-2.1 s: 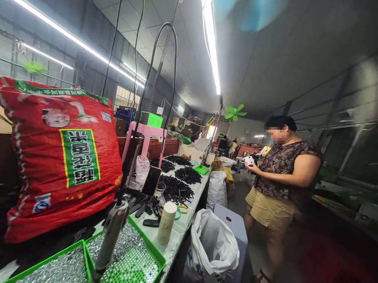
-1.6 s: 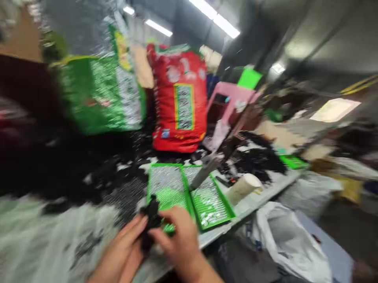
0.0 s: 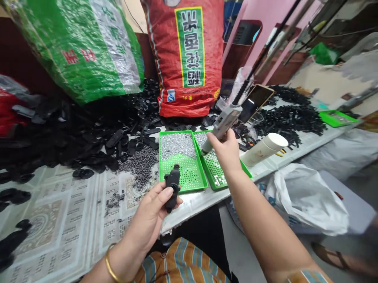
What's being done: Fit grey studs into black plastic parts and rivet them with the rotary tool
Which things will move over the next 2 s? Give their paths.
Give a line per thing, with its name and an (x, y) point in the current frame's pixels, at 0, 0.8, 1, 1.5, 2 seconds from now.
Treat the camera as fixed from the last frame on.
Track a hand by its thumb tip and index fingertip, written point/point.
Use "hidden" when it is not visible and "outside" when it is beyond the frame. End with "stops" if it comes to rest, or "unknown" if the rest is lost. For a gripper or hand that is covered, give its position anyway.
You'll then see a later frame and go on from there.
grey rotary tool: (221, 128) (260, 153) (260, 153) (265, 165) (242, 162)
black plastic assembly: (172, 187) (181, 189) stops
left hand: (171, 188)/(175, 185) (184, 186)/(183, 188) (184, 185)/(183, 187) stops
right hand: (210, 135)/(219, 129) (252, 156)/(239, 148) (251, 157)/(237, 148) (306, 155)/(253, 147) (259, 162)/(222, 151)

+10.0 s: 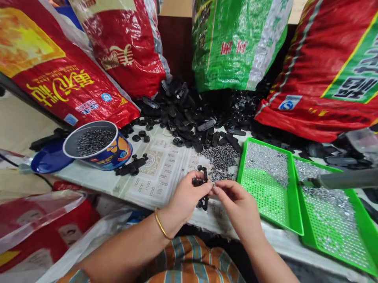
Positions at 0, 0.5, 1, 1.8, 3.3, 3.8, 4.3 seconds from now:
black plastic part with round knobs: (202, 187) (206, 191) (204, 191) (204, 199) (168, 175) (178, 174) (189, 176)
small grey stud: hidden hidden hidden hidden (188, 167) (191, 173) (198, 177)
left hand: (215, 184)/(208, 179) (212, 186)/(209, 181) (208, 189)/(209, 182) (211, 191)/(209, 187) (172, 177)/(172, 176) (184, 177)/(183, 173) (197, 180)/(194, 177)
right hand: (215, 188)/(216, 185) (216, 182)/(214, 183) (213, 180)/(213, 185) (213, 188)/(212, 191) (193, 169)/(190, 167) (193, 174)/(193, 173) (200, 181)/(201, 184)

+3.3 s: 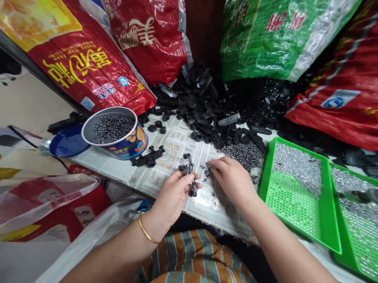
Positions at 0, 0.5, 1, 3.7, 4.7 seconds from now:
black plastic part with round knobs: (190, 173) (201, 172) (214, 176) (254, 198) (251, 206)
black oblong plastic cover: hidden hidden hidden (205, 106) (224, 174)
small grey stud: (208, 165) (215, 173) (224, 178) hidden hidden
left hand: (195, 175)/(193, 174) (209, 177)/(207, 173) (224, 182)/(219, 178) (207, 112)/(207, 109) (241, 183)/(232, 177)
right hand: (214, 168)/(210, 165) (219, 175)/(216, 173) (228, 184)/(227, 186) (252, 193)/(245, 185) (245, 192)/(241, 191)

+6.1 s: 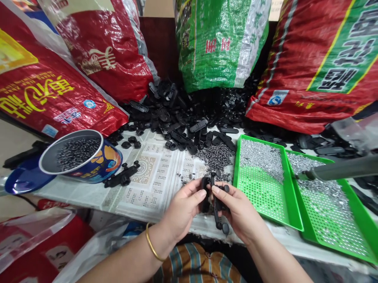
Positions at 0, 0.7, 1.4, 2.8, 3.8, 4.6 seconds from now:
black plastic part with round knobs: (219, 203) (217, 203) (211, 200) (211, 191) (210, 188) (210, 188)
black oblong plastic cover: (204, 193) (205, 197) (203, 192) (202, 181) stops
left hand: (206, 192)/(210, 181) (207, 195)/(211, 186) (205, 190)/(209, 180) (213, 191)/(210, 175) (210, 191)/(205, 172) (210, 190)/(206, 172)
right hand: (212, 187)/(210, 188) (211, 190)/(215, 191) (208, 193)/(211, 187) (211, 201)/(215, 201) (211, 199)/(215, 203) (210, 199)/(214, 200)

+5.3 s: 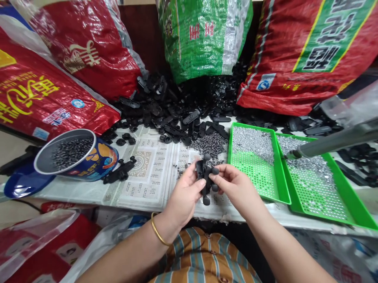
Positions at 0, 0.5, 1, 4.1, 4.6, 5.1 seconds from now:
black plastic part with round knobs: (207, 178) (209, 181) (209, 182) hidden hidden (216, 164)
black oblong plastic cover: (200, 171) (204, 174) (206, 173) hidden hidden (207, 162)

